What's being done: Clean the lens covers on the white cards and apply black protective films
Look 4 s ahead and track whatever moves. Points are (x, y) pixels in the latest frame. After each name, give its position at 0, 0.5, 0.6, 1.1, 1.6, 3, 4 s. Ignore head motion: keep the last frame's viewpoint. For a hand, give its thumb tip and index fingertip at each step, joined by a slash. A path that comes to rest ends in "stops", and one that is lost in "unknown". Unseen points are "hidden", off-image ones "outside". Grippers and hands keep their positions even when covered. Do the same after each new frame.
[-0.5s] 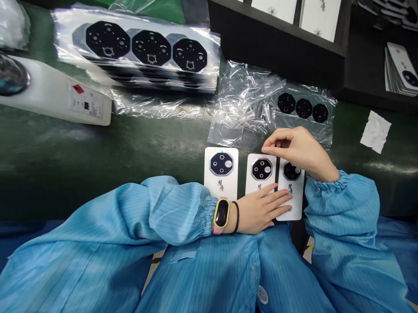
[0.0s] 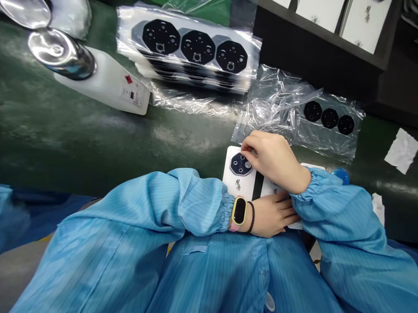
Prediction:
crumpled white cleaning wipe: (378, 208) (378, 208) (378, 208) (378, 208) (378, 208) (378, 208) (392, 222)
blue lens film with holes: (241, 163) (240, 163) (240, 164) (241, 163) (240, 164) hidden (359, 192)
left hand: (287, 230)/(291, 216) (287, 229)/(290, 218) (288, 229)/(291, 218) (288, 228)/(293, 216) (287, 228)/(293, 218) (287, 228)/(299, 215) (292, 233)/(308, 220)
right hand: (247, 150)/(242, 154) (247, 148)/(244, 155) (248, 149)/(244, 155) (248, 148)/(244, 153) (250, 152)/(243, 154) (278, 191)/(278, 203) (405, 209)/(396, 202)

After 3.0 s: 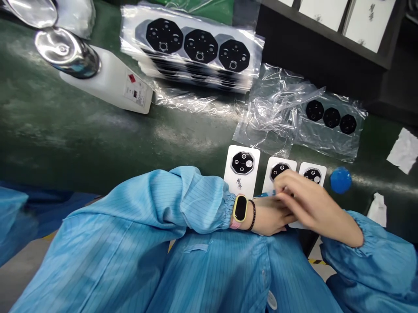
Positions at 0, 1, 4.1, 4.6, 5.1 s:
crumpled white cleaning wipe: (377, 210) (393, 221) outside hidden (387, 202)
left hand: (288, 227)/(300, 215) (293, 232)/(309, 219) unknown
right hand: (280, 190)/(280, 202) (407, 208)/(398, 202) (39, 31)/(74, 58) (7, 6)/(35, 46) (369, 154)/(356, 162)

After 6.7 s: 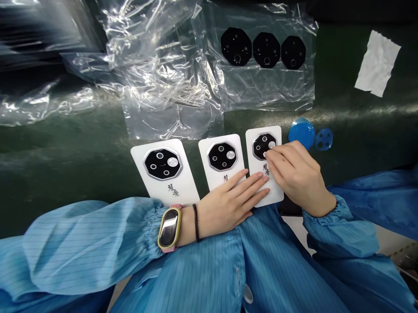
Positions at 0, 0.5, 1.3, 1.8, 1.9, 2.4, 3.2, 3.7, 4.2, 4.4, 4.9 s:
crumpled white cleaning wipe: (265, 155) (265, 155) (265, 154) (264, 154) (264, 154) (257, 148) (255, 149) (254, 150) (244, 167) (223, 168) (220, 168)
left hand: (254, 209)/(268, 188) (254, 210)/(268, 187) (254, 211)/(268, 187) (253, 210)/(267, 188) (254, 210)/(268, 187) (253, 211)/(267, 188) (253, 210)/(267, 187) (253, 211)/(267, 188) (255, 211)/(264, 188) (255, 210)/(256, 191) (255, 212)/(253, 194)
right hand: (270, 154)/(262, 159) (269, 156)/(262, 157) (268, 154)/(263, 157) (269, 157)/(260, 159) (270, 157)/(260, 160) (261, 148)/(252, 152) (263, 153)/(250, 154) (261, 153)/(249, 154) (247, 160)/(238, 165) (229, 168)/(219, 171) (228, 174)/(217, 170)

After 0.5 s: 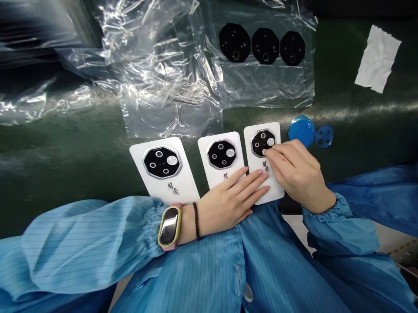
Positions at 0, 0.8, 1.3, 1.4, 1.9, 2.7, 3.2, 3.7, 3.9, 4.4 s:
crumpled white cleaning wipe: (265, 152) (265, 151) (264, 152) (264, 152) (257, 146) (255, 146) (254, 147) (244, 164) (222, 166) (220, 165)
left hand: (254, 208)/(268, 185) (255, 208)/(268, 185) (254, 208)/(267, 185) (254, 208)/(268, 185) (253, 209)/(268, 186) (253, 208)/(267, 185) (253, 209)/(267, 185) (255, 209)/(264, 185) (255, 208)/(256, 189) (255, 210)/(253, 192)
right hand: (269, 153)/(262, 155) (268, 151)/(263, 154) (269, 154)/(260, 156) (270, 154)/(260, 157) (261, 145)/(252, 149) (263, 151)/(249, 151) (261, 150)/(248, 151) (247, 157)/(237, 163) (229, 166)/(219, 168) (228, 171)/(217, 168)

